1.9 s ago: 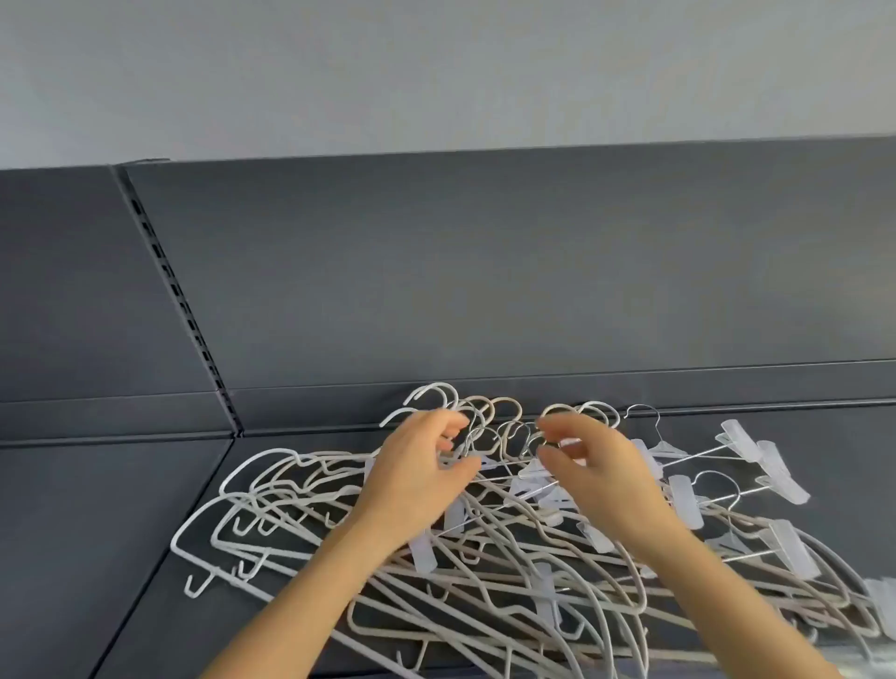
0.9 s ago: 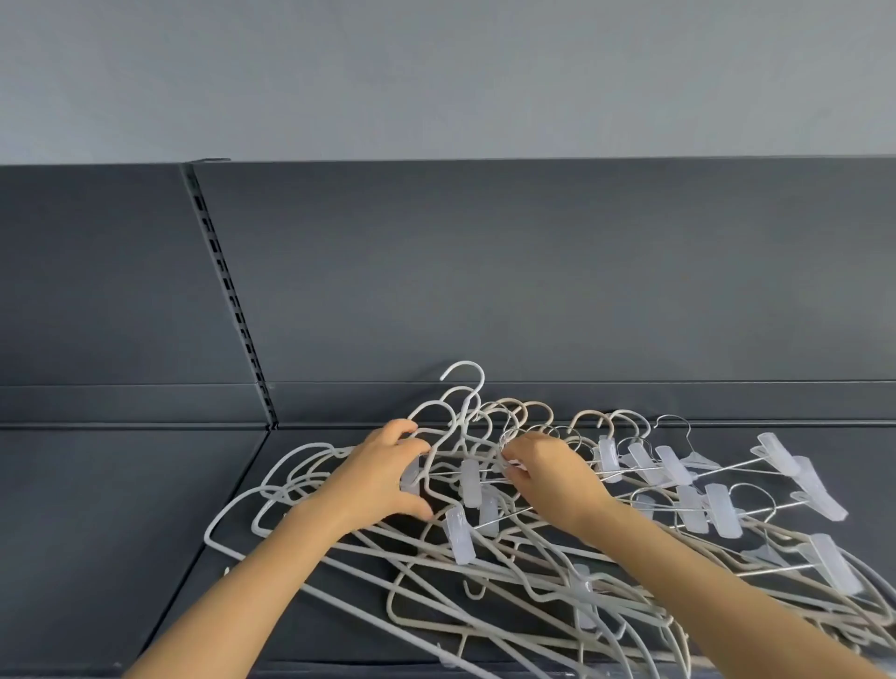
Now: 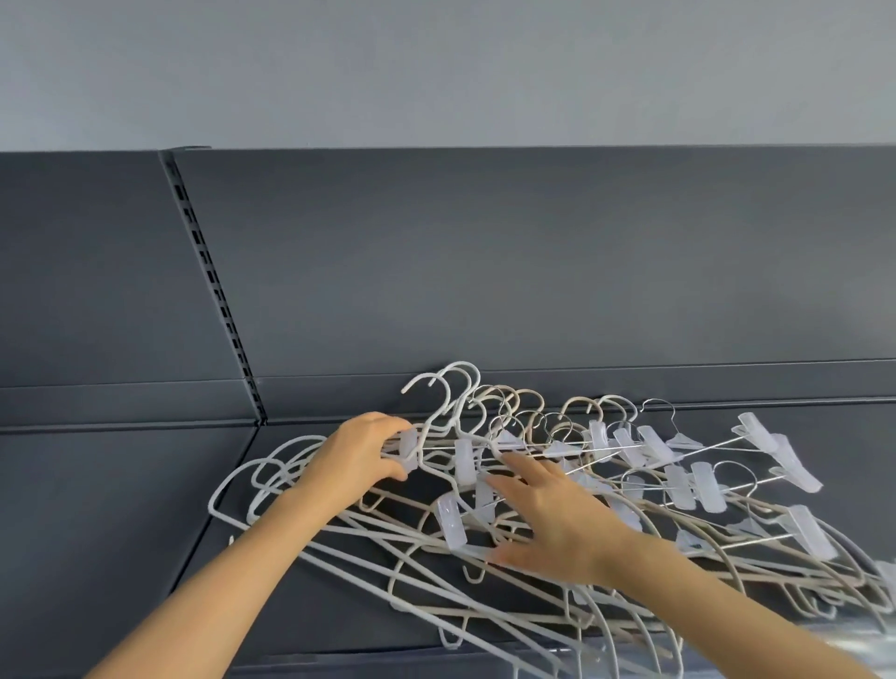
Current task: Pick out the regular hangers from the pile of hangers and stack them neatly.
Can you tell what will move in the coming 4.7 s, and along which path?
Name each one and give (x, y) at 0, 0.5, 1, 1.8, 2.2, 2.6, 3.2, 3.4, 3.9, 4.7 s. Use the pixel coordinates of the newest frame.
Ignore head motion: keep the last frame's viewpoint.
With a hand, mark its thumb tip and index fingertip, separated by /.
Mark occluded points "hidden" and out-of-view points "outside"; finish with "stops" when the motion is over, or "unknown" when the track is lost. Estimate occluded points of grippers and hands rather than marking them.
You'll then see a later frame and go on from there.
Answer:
pair of white hangers: (427, 497) (422, 507) (422, 487) (392, 463) (347, 473) (212, 505) (9, 527) (32, 531) (48, 528) (68, 519)
left hand: (406, 470)/(413, 422) (410, 459)/(416, 432) (408, 419)/(393, 438) (385, 393)/(376, 407) (332, 403)/(307, 436) (210, 431)/(210, 459) (5, 465)/outside (13, 483)/outside (67, 475)/(46, 476) (383, 492)/(392, 420)
right hand: (494, 551)/(483, 470) (521, 484)/(529, 504) (501, 467)/(484, 463) (487, 420)/(495, 429) (452, 428)/(430, 399) (352, 460)/(336, 407) (216, 485)/(229, 431) (212, 479)/(238, 432) (238, 469)/(267, 425) (468, 452)/(474, 415)

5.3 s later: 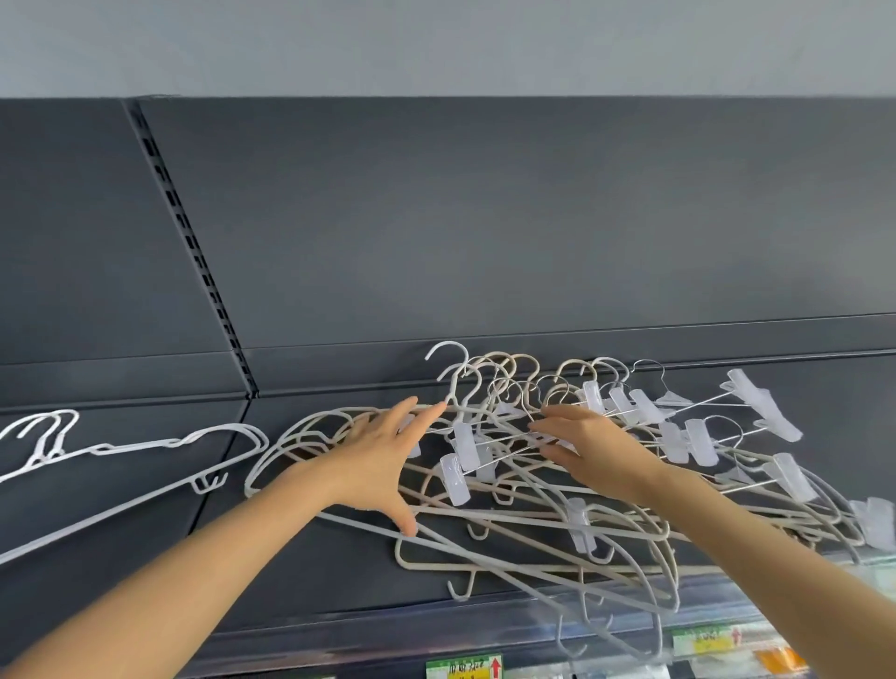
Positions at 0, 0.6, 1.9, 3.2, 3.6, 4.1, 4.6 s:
white hanger: (445, 479) (449, 475) (413, 445) (394, 440) (389, 440) (388, 443) (373, 438)
metal hanger with translucent clips: (515, 441) (549, 445) (585, 409) (570, 407) (564, 384) (548, 431) (550, 425)
left hand: (417, 530)/(444, 399) (424, 521)/(456, 396) (394, 379)/(419, 384) (384, 364)/(410, 374) (376, 367)/(403, 380) (380, 371)/(405, 386) (366, 362)/(394, 376)
right hand: (540, 442)/(527, 420) (588, 437)/(563, 413) (624, 406)/(604, 398) (597, 398)/(590, 394) (611, 389)/(601, 380) (558, 435)/(551, 435) (490, 402)/(491, 352)

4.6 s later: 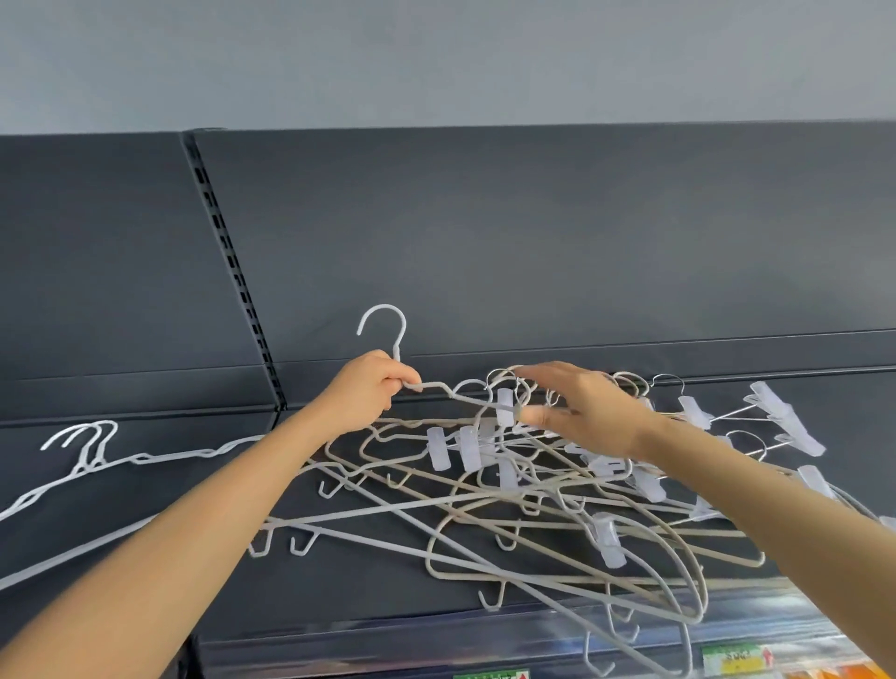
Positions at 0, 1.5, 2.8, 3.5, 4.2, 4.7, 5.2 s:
white hanger: (399, 448) (102, 506) (97, 498) stops
white hanger: (483, 487) (483, 487) (483, 487) (463, 482) (437, 460) (457, 465) (419, 444)
bunch of metal clip hangers: hidden hidden (532, 434) (541, 412) (582, 379) (604, 408) (665, 401)
left hand: (392, 374)/(419, 387) (43, 525)/(37, 461) (411, 557)/(437, 435) (420, 536)/(442, 399) (398, 518)/(415, 386) (410, 519)/(441, 391) (372, 495)/(405, 370)
right hand: (516, 411)/(514, 363) (181, 506)/(144, 436) (520, 467)/(516, 425) (529, 436)/(525, 401) (586, 381)/(589, 392) (593, 412)/(586, 400) (503, 421)/(504, 410)

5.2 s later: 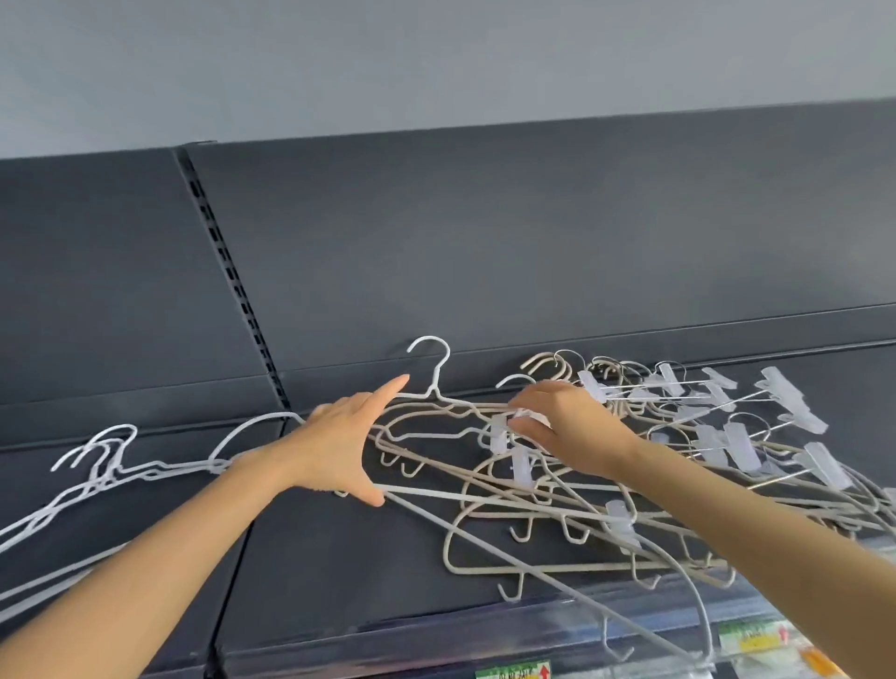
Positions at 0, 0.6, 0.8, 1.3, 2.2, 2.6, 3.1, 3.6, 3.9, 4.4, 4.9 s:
white hanger: (427, 445) (232, 471) (154, 490) (93, 526) (104, 511) stops
white hanger: (504, 493) (504, 493) (504, 493) (504, 493) (504, 493) (504, 493) (497, 489) (480, 456) (468, 457) (446, 524) (494, 458)
beige hanger: (539, 459) (539, 459) (539, 459) (539, 459) (539, 459) (539, 459) (539, 459) (528, 459) (526, 454) (524, 458) (509, 445)
left hand: (385, 498)/(410, 372) (183, 553)/(179, 421) (92, 576)/(84, 454) (24, 611)/(23, 495) (404, 524)/(415, 425) (447, 534)/(486, 416) (456, 527)/(496, 410) (442, 491)/(469, 384) (434, 476)/(446, 365) (462, 473)/(456, 463) (490, 400)/(472, 411)
right hand: (511, 417)/(511, 406) (357, 429)/(361, 413) (301, 443)/(308, 426) (257, 457)/(289, 456) (487, 453)/(478, 427) (591, 448)/(562, 425) (581, 440)/(558, 424) (582, 435)/(590, 443) (577, 431)/(566, 436) (569, 426)/(551, 430) (564, 420)/(549, 421)

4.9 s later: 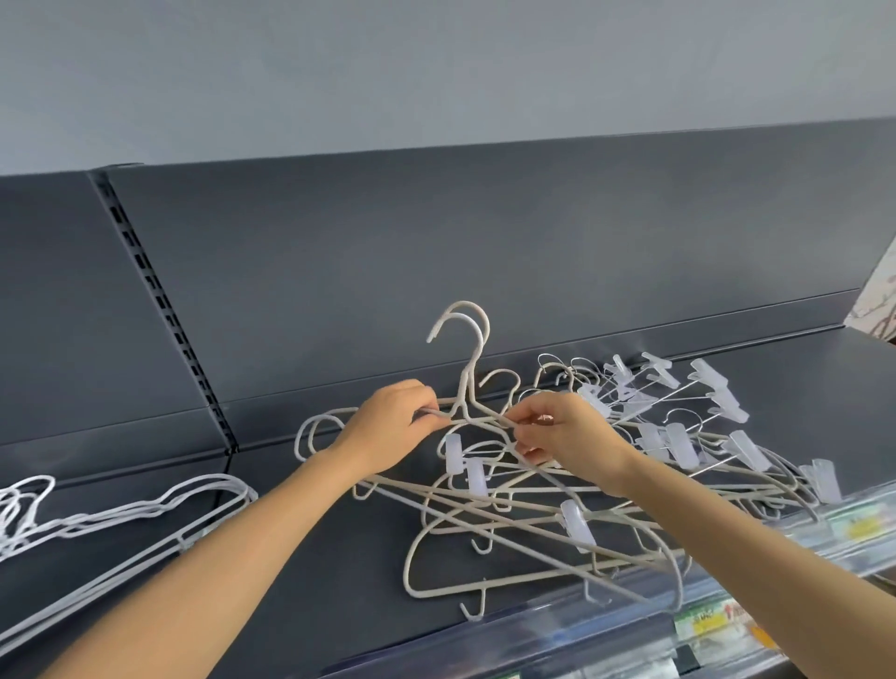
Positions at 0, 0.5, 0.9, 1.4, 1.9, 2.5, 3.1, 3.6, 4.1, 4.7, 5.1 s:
white hanger: (455, 473) (443, 440) (406, 430) (276, 454) (73, 553) (68, 579) (44, 593) (66, 559) stops
beige hanger: (469, 459) (455, 436) (418, 430) (277, 451) (56, 549) (38, 582) (15, 599) (12, 591) (12, 591) hidden hidden
metal hanger with translucent clips: hidden hidden hidden hidden hidden hidden hidden hidden hidden (599, 438) (620, 413)
left hand: (448, 415)/(431, 428) (437, 387)/(426, 404) (397, 372)/(387, 393) (234, 395)/(239, 419) outside outside (48, 563)/(53, 494) (289, 517)/(296, 453) (444, 495)/(441, 426) (492, 452)/(468, 410) (469, 422)/(462, 442)
right hand: (520, 430)/(506, 432) (506, 398)/(496, 405) (478, 414)/(468, 407) (374, 460)/(356, 377) (180, 566)/(128, 449) (131, 564)/(97, 478) (178, 539)/(155, 458) (389, 480)/(373, 437) (535, 467)/(515, 440) (589, 431)/(575, 401) (594, 426)/(578, 386)

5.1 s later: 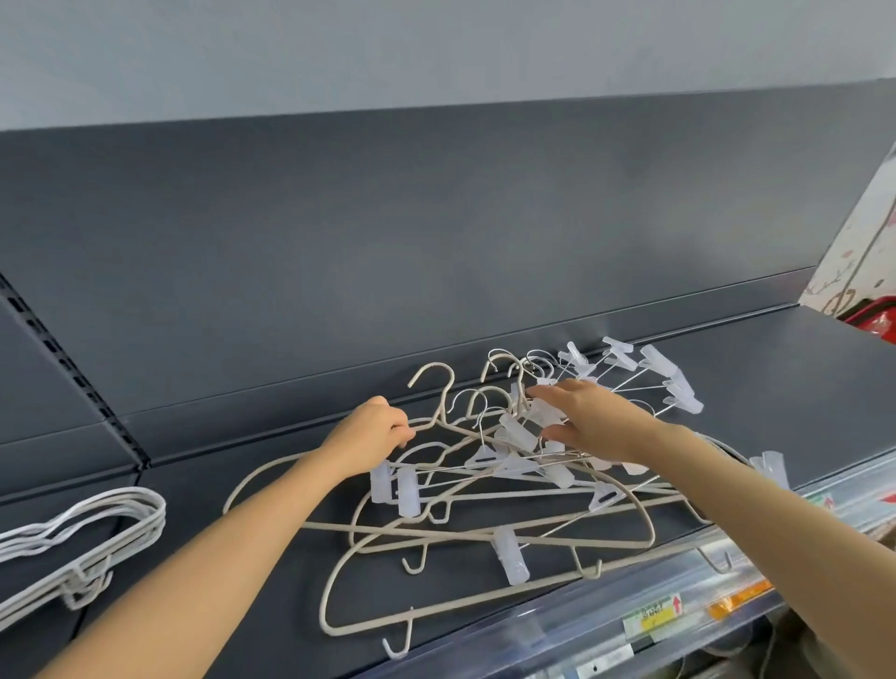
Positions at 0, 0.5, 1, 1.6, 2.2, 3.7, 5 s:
beige hanger: (438, 479) (401, 469) (391, 464) (377, 466) (375, 466) (366, 467) (388, 428)
metal hanger with translucent clips: (567, 413) (511, 437) (496, 452) (498, 405) (516, 353) (582, 395) (582, 395)
left hand: (407, 426)/(399, 448) (372, 410)/(383, 417) (355, 404)/(364, 413) (342, 410)/(355, 417) (340, 408)/(351, 417) (327, 413)/(337, 429) (345, 380)/(363, 392)
right hand: (539, 428)/(524, 383) (528, 408)/(519, 374) (510, 476)/(479, 404) (521, 394)/(527, 408) (543, 360)/(545, 376) (463, 404)/(464, 417) (528, 385)/(521, 367)

